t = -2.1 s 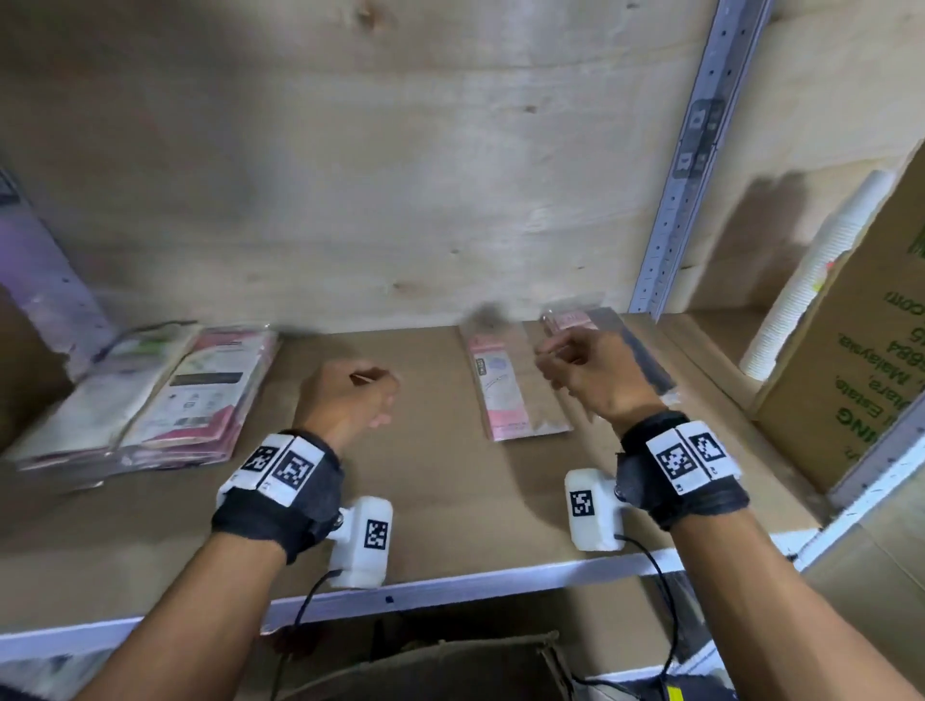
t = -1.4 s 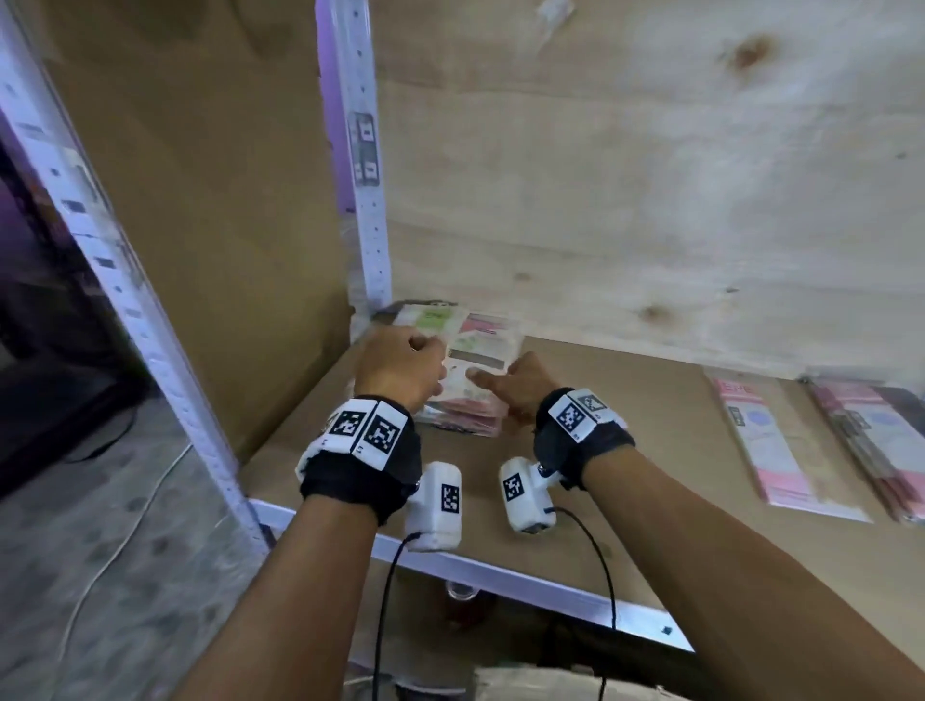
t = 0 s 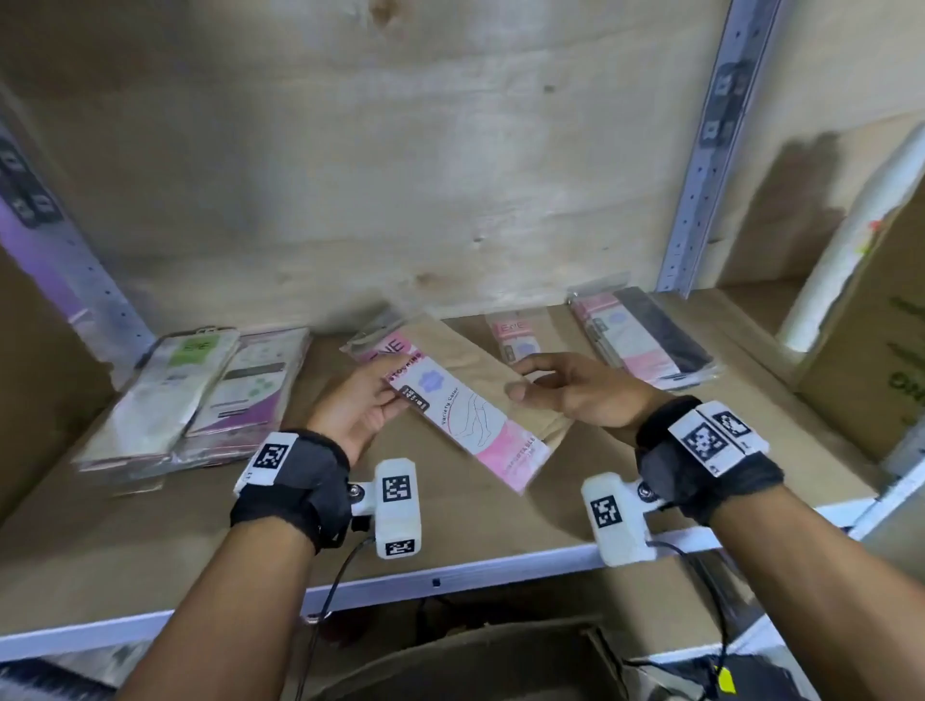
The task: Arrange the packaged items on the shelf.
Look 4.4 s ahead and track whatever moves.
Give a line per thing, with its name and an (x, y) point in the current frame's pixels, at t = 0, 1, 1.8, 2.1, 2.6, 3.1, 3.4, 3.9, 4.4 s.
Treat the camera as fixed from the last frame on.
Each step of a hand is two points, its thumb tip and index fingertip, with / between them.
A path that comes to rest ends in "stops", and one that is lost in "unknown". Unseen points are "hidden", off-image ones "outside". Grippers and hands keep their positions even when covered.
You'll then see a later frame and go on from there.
beige stocking pack with pink label: (462, 399) (481, 368) (541, 357) (545, 363) (544, 361) (531, 361) stops
stocking pack with purple label: (252, 382) (252, 382) (252, 382) (252, 382) (252, 382) (252, 382) (252, 382) (234, 392) (315, 353)
left hand: (406, 358)/(411, 354) (365, 338)/(404, 363) (522, 389)/(510, 369) (525, 399)/(515, 377) (525, 400)/(516, 378) (414, 366)/(414, 362) (260, 362)/(263, 360) (171, 365)/(167, 370) (293, 317)/(300, 337)
right hand: (508, 391)/(503, 385) (538, 368)/(532, 367) (568, 376)/(579, 355) (567, 390)/(584, 366) (572, 388)/(583, 368) (512, 358)/(507, 352) (362, 400)/(357, 395) (255, 417)/(282, 415) (371, 385)/(370, 373)

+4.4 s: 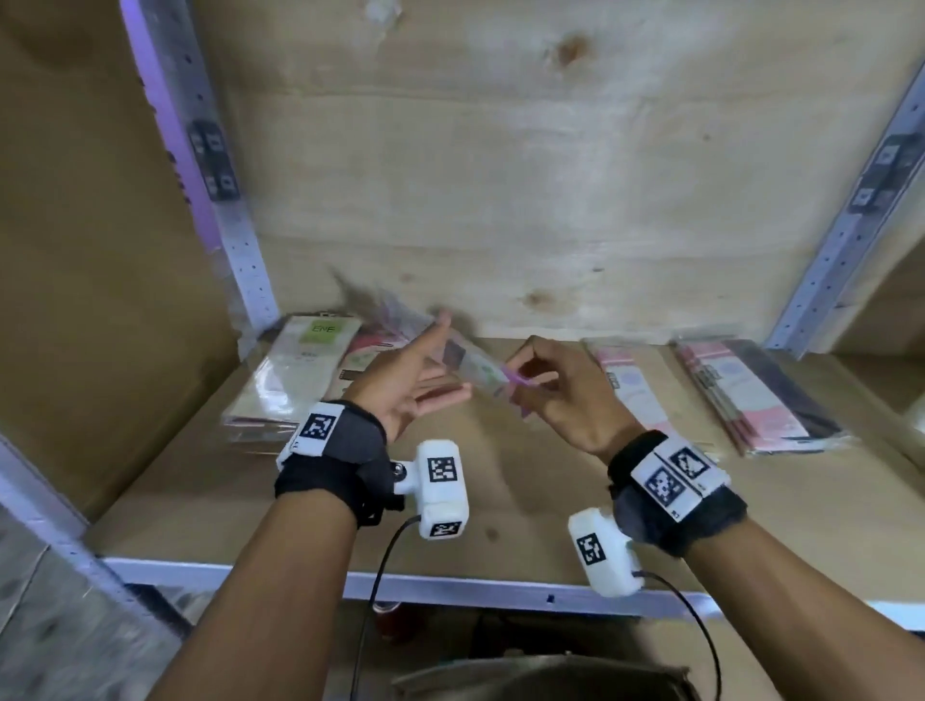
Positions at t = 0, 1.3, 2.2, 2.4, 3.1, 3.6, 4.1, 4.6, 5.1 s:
stocking pack with purple label: (455, 354) (577, 388) (555, 442) (551, 439) (559, 450) (557, 445) (556, 439) (569, 449) (564, 438)
left hand: (457, 318)/(445, 337) (495, 332)/(496, 336) (496, 336)/(482, 343) (488, 343)/(485, 359) (465, 339)/(456, 381) (474, 344)/(487, 367) (468, 334)/(486, 349) (485, 353)/(505, 363) (467, 339)/(479, 356)
right hand: (512, 394)/(513, 382) (676, 369)/(648, 366) (569, 457)/(543, 427) (579, 448)/(564, 433) (595, 453)/(575, 439) (598, 452)/(575, 440) (594, 448)/(570, 433) (610, 459)/(585, 442) (605, 447)/(583, 435)

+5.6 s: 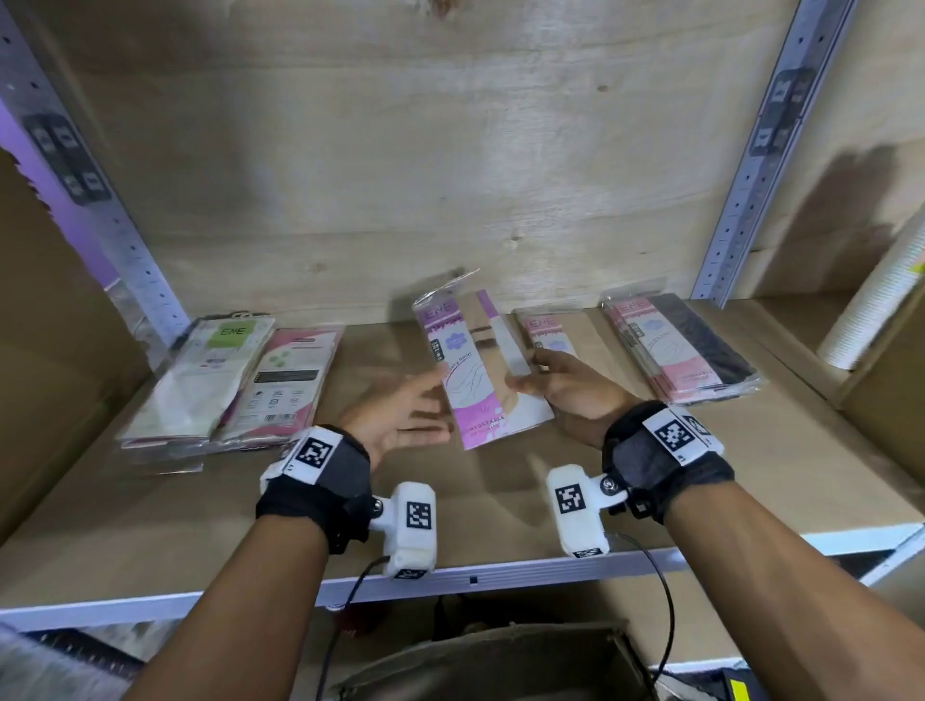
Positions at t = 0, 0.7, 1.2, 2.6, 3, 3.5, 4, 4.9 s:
stocking pack with purple label: (480, 364) (479, 387) (481, 375) (477, 359) stops
beige stocking pack with pink label: (283, 383) (283, 383) (283, 383) (211, 397) (292, 403) (396, 354) (491, 394) (452, 442)
left hand: (449, 367)/(447, 389) (471, 432)/(454, 418) (462, 414)/(448, 396) (228, 366)/(225, 370) (313, 354)/(314, 364) (396, 339)/(398, 332) (426, 342)/(429, 342) (362, 344)/(379, 364)
right hand: (508, 383)/(497, 369) (500, 416)/(520, 370) (491, 406)/(508, 361) (290, 409)/(310, 399) (372, 396)/(365, 382) (449, 398)/(449, 371) (510, 388)/(511, 381) (503, 430)/(500, 427)

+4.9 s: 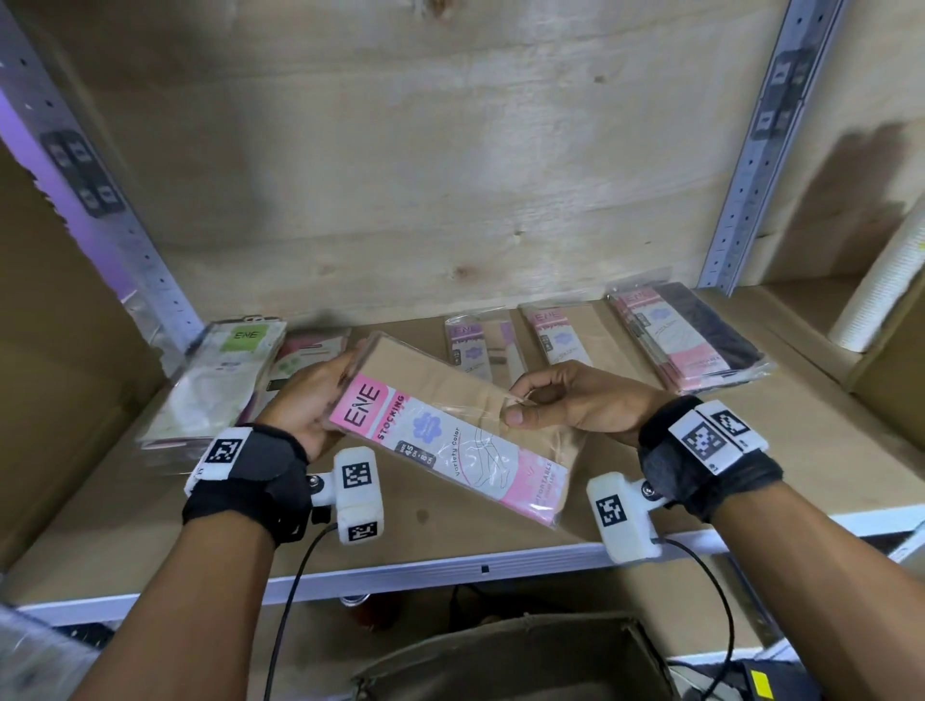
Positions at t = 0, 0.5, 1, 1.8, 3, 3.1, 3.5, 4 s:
beige stocking pack with pink label: (457, 428) (440, 423) (436, 419) (467, 351) (483, 351) (496, 343) (571, 331) (588, 348)
left hand: (369, 340)/(386, 360) (368, 336)/(378, 366) (358, 338)/(381, 362) (475, 386)/(476, 391) (463, 404)/(461, 396) (481, 395)/(477, 386) (556, 383)/(551, 368) (578, 394)/(560, 371)
right hand: (510, 420)/(507, 419) (495, 416)/(490, 411) (488, 413)/(482, 409) (488, 360)/(501, 352) (495, 381)/(518, 366) (513, 374)/(535, 360) (596, 356)/(615, 334) (622, 380)/(631, 365)

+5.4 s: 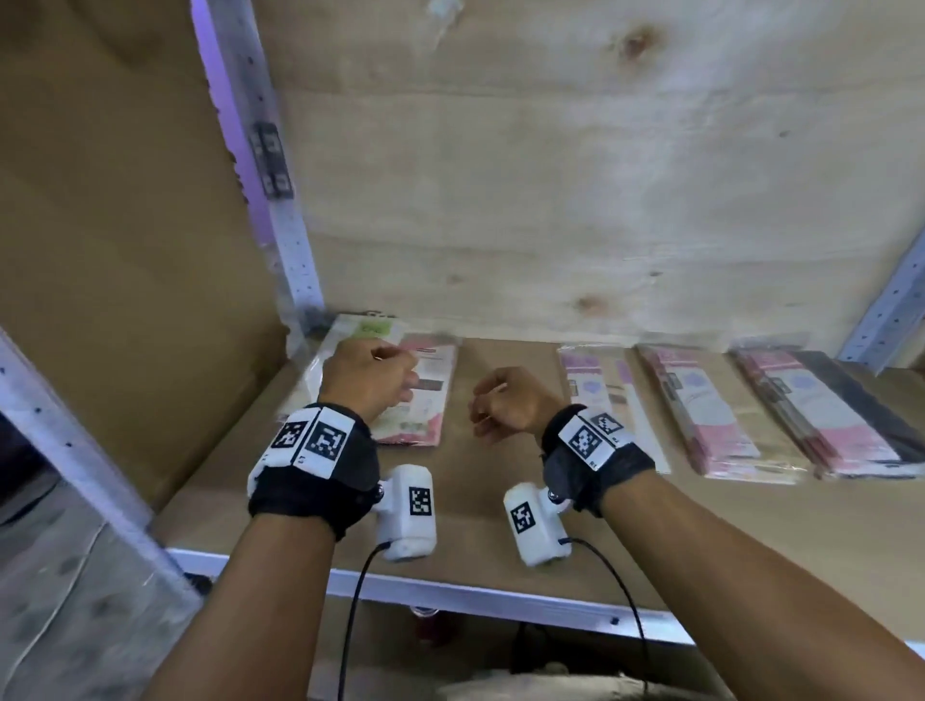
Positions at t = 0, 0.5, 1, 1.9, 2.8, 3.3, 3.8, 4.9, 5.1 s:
black stocking pack with pink label: (421, 390) (413, 387) (501, 359) (606, 433) (578, 445) (572, 435) (615, 407) (804, 399) (798, 402)
left hand: (412, 354)/(414, 360) (383, 350)/(384, 360) (513, 327)/(497, 348) (541, 344)/(534, 355) (507, 340)/(524, 357) (518, 347)/(532, 365) (505, 324)/(554, 354) (866, 439)/(828, 412) (872, 439)/(833, 410)
right hand: (476, 410)/(475, 404) (429, 414)/(433, 411) (561, 416)/(550, 393) (677, 429)/(660, 410) (661, 445)/(638, 430) (653, 444)/(629, 424) (707, 419)/(689, 409) (901, 418)/(898, 414) (903, 421)/(903, 420)

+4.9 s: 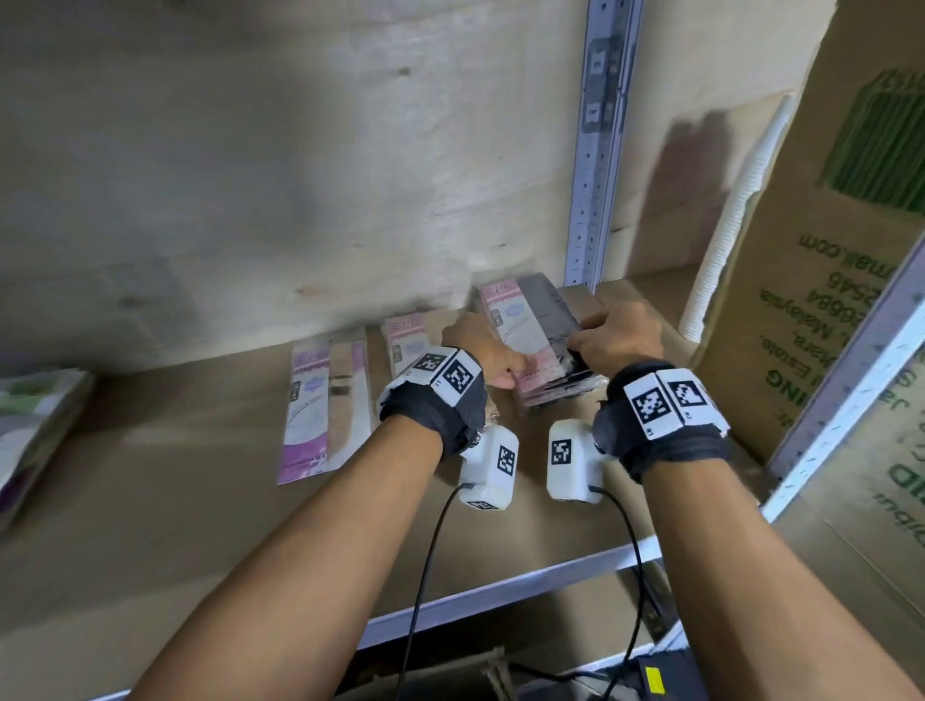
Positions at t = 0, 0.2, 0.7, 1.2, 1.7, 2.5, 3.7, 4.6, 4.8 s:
black stocking pack with pink label: (532, 334) (530, 338) (530, 337) (553, 334) stops
green and white ENE sock pack: (29, 422) (29, 422) (29, 422) (29, 422) (29, 422) (71, 451) (276, 435) (284, 465) (283, 454)
left hand: (541, 370)/(522, 349) (546, 367)/(527, 345) (551, 364)/(516, 347) (335, 343)/(337, 350) outside/(11, 437) outside (150, 418)/(155, 413) (123, 392)/(159, 407) (108, 386)/(150, 401)
right hand: (573, 338)/(576, 334) (577, 341)/(584, 337) (584, 344)/(584, 341) (472, 316)/(462, 314) (163, 441)/(155, 438) (2, 519)/(12, 500) (235, 458)/(234, 449) (268, 478)/(270, 446) (272, 468)/(276, 440)

